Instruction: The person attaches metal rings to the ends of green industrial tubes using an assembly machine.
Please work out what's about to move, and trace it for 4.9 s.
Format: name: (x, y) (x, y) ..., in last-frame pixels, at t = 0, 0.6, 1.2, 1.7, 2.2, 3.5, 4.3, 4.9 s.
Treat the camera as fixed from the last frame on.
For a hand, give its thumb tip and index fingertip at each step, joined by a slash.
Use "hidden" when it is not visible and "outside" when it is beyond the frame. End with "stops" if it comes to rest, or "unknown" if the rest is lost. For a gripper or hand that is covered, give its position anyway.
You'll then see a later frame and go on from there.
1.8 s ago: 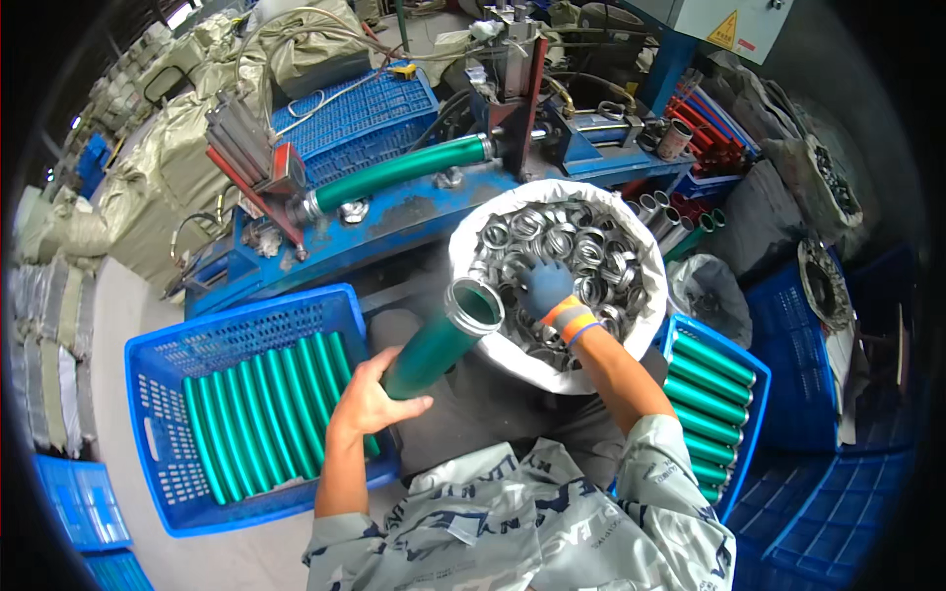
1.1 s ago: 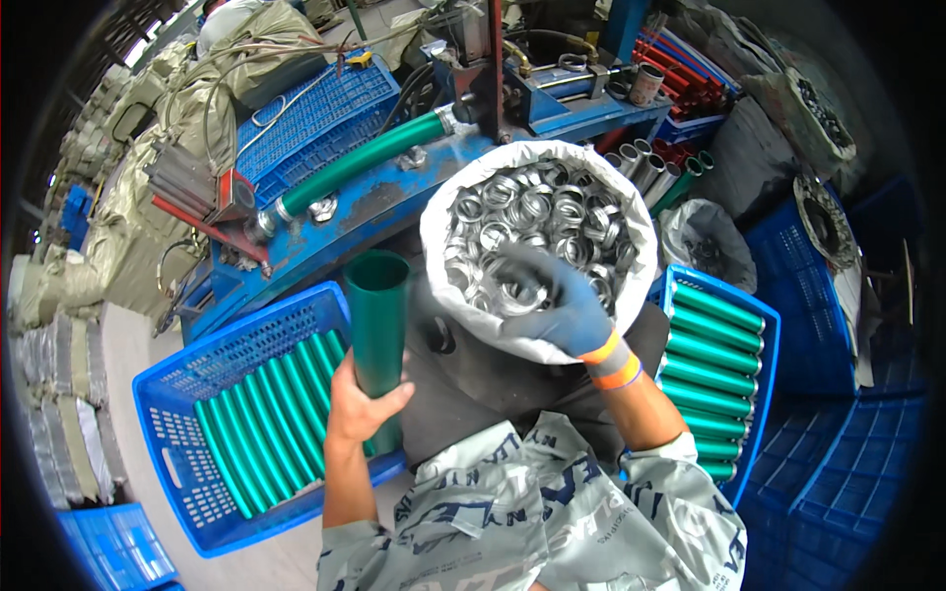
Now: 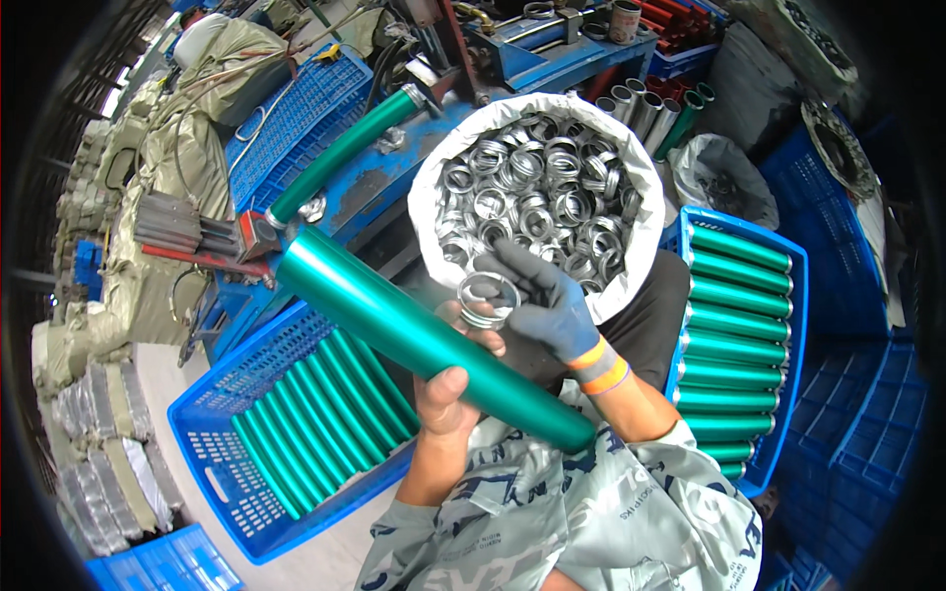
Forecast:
green metal tube: (436, 352) (449, 356) (409, 359) (430, 343) (392, 317) (424, 325) (431, 355) (432, 365)
silver threaded ring: (486, 300) (525, 258) (618, 185) hidden hidden hidden hidden hidden
silver threaded ring: hidden hidden hidden hidden hidden (555, 260) (530, 269) (519, 292)
left hand: (462, 376)/(456, 300) (474, 398)/(475, 310) (391, 365)/(390, 300) (421, 342)/(416, 284) (422, 348)/(390, 322) (436, 355)/(407, 316) (434, 370)/(424, 332) (437, 373)/(430, 340)
right hand: (516, 316)/(498, 240) (572, 236)/(499, 227) (617, 200)/(633, 157) (684, 218)/(694, 206) (506, 273)/(500, 229) (593, 256)/(540, 223) (541, 252)/(519, 230) (503, 319)/(501, 246)

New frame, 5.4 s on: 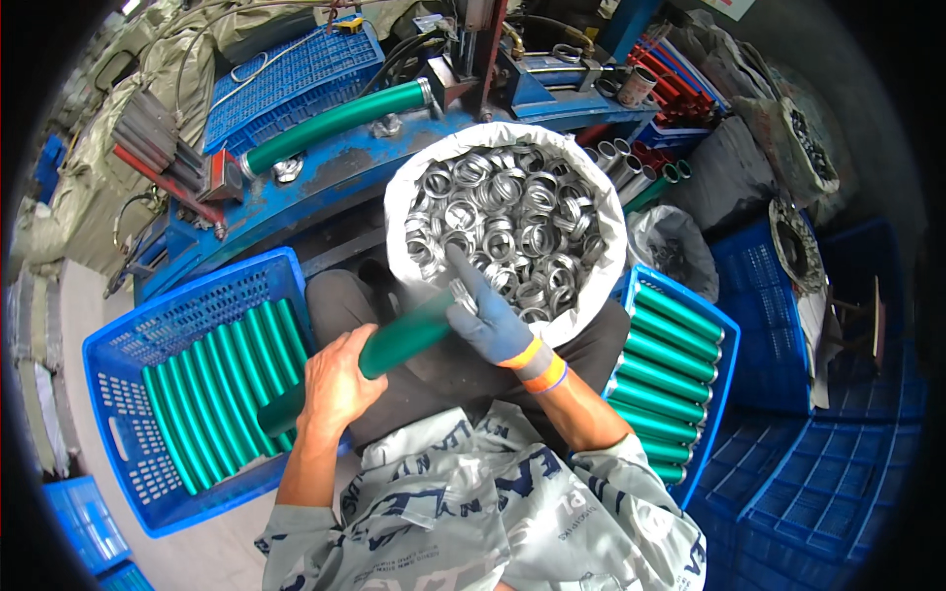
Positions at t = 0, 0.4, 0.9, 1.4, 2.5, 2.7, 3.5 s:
green metal tube: (367, 361) (359, 339) (338, 320) (340, 303) (288, 284) (278, 306) (331, 123)
green metal tube: (334, 121) (334, 121) (334, 121) (334, 121) (334, 121) (330, 125) (668, 191)
silver threaded ring: (463, 297) (403, 277) (202, 324) (200, 342) (201, 336) (193, 369) (237, 170)
silver threaded ring: hidden hidden (508, 242) (492, 278) (385, 232) (368, 240) (427, 93)
left hand: (377, 367)/(374, 329) (366, 371)/(352, 330) (258, 318)/(290, 301) (267, 316)/(293, 292) (255, 310)/(272, 293) (259, 324)/(272, 311) (321, 117)/(325, 128)
right hand: (454, 300)/(457, 244) (509, 262)/(504, 246) (542, 254)/(501, 252) (485, 306)/(493, 236) (391, 146)/(399, 109) (369, 126)/(360, 83) (618, 289)/(633, 239)

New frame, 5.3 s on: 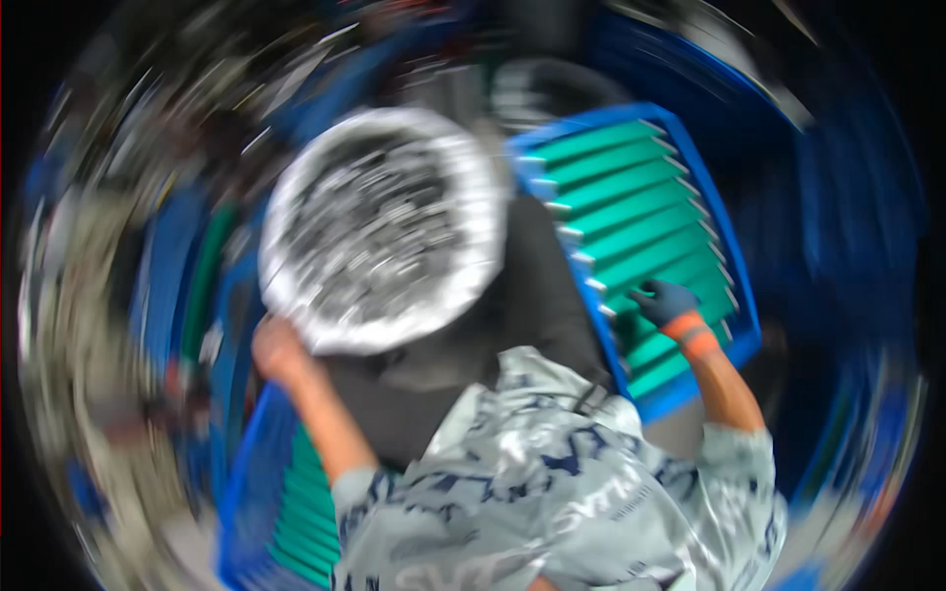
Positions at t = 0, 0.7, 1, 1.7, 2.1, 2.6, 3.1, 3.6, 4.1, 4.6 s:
green metal tube: hidden (352, 498) (346, 498) (317, 404) (333, 411) (344, 411) (346, 421) (307, 424) (305, 410) (301, 422)
silver threaded ring: hidden hidden hidden (375, 295) (372, 301) (365, 310) (308, 348) (247, 499) (252, 515) (248, 532)
silver threaded ring: hidden hidden hidden hidden hidden hidden hidden (370, 255) (355, 301) (351, 307)
left hand: (288, 321)/(283, 314) (380, 502)/(376, 515) (378, 496)/(381, 511) (325, 425)/(291, 391) (343, 431)/(311, 392) (357, 423)/(322, 389) (378, 468)/(367, 402) (263, 468)/(274, 434) (271, 459)/(276, 425) (279, 461)/(276, 431)
right hand: (632, 294)/(648, 286) (418, 277)/(405, 272) (415, 266)/(409, 246) (380, 244)/(346, 268) (366, 263)/(342, 268) (361, 333)/(332, 275) (414, 245)/(405, 235) (391, 231)/(364, 251) (366, 298)/(346, 262) (367, 322)/(341, 284)

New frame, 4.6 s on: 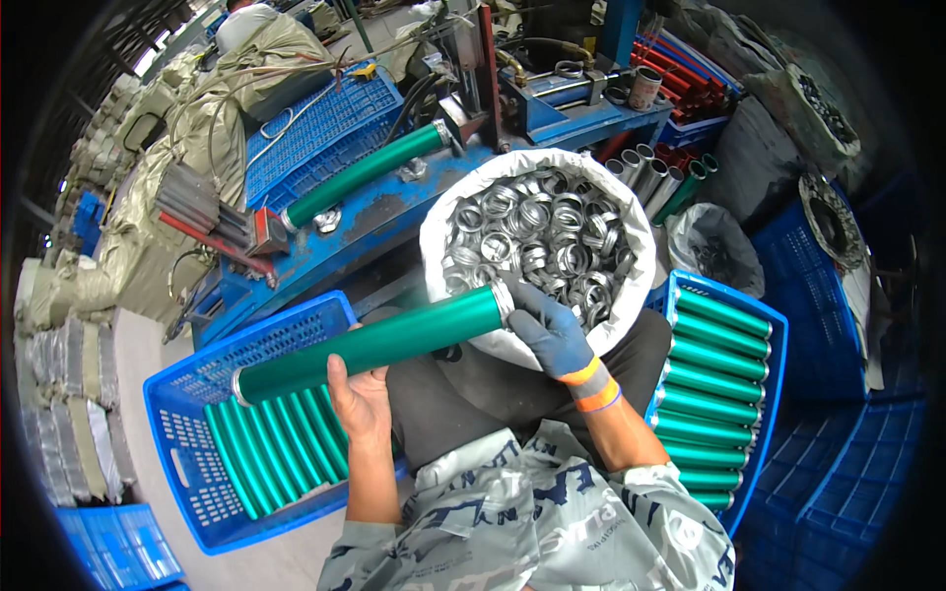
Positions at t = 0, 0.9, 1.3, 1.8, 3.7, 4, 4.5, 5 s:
green metal tube: (364, 171) (364, 171) (363, 175) (489, 6) (669, 519) (670, 511) (664, 518) (676, 524)
green metal tube: (372, 346) (346, 334) (304, 349) (375, 244) (364, 169) stops
silver threaded ring: (288, 220) (288, 220) (291, 218) hidden (725, 522) (719, 522) (722, 520) (727, 523)
silver threaded ring: (442, 131) (442, 131) (453, 134) hidden (613, 516) (618, 496) (604, 509) (616, 516)
silver threaded ring: (239, 387) (277, 398) (252, 422) (277, 290) hidden hidden hidden hidden
silver threaded ring: (503, 301) (412, 267) (352, 273) (477, 200) hidden hidden hidden hidden
left hand: (328, 359)/(344, 334) (307, 353)/(333, 338) (291, 370)/(304, 353) (362, 252)/(363, 248) (400, 222)/(399, 216) (399, 225)/(398, 219) stops
right hand: (509, 323)/(505, 277) (479, 230)/(483, 211) (394, 159)/(379, 135) (526, 141)/(524, 89) (674, 521)/(672, 532) (660, 503)/(656, 514) (633, 507)/(643, 518) (636, 491)/(655, 479)

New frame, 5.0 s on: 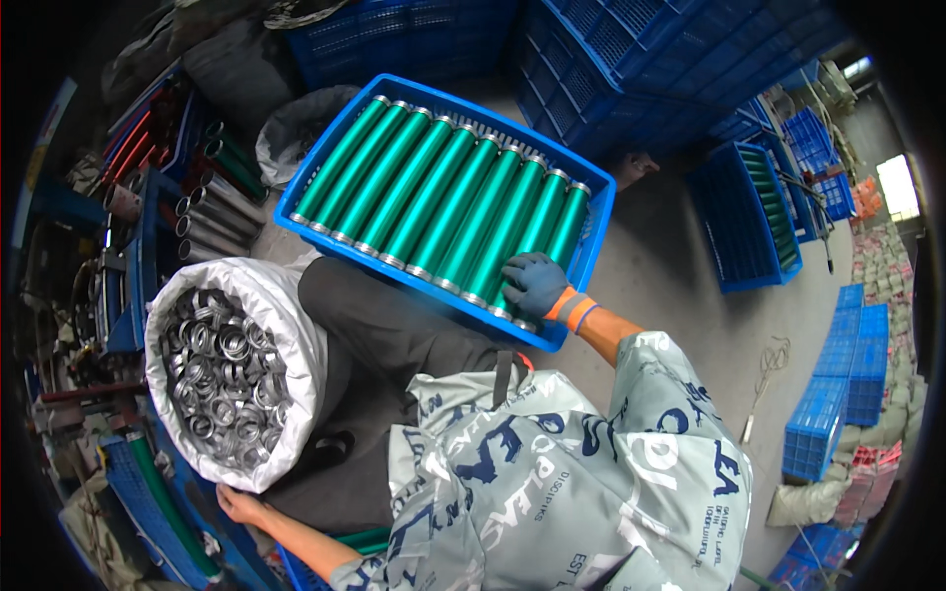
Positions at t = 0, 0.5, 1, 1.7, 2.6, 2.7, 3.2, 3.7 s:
blue plastic crate of ringed green tubes: (443, 204) (443, 204) (443, 204) (434, 184) (414, 192) (442, 191) (545, 282) (348, 187)
left hand: (218, 485)/(218, 482) (229, 488)/(228, 488) (249, 513)/(247, 514) (258, 487)/(256, 490) (264, 472)/(259, 483) (268, 478)/(261, 486) (306, 492)/(291, 496) (323, 467)/(305, 470)
right hand: (507, 292)/(500, 266) (435, 262)/(423, 232) (360, 228)/(345, 200) (319, 218)/(314, 205) (357, 167)/(356, 148) (376, 168)/(381, 151) (480, 229)/(492, 211) (229, 215)/(220, 216)

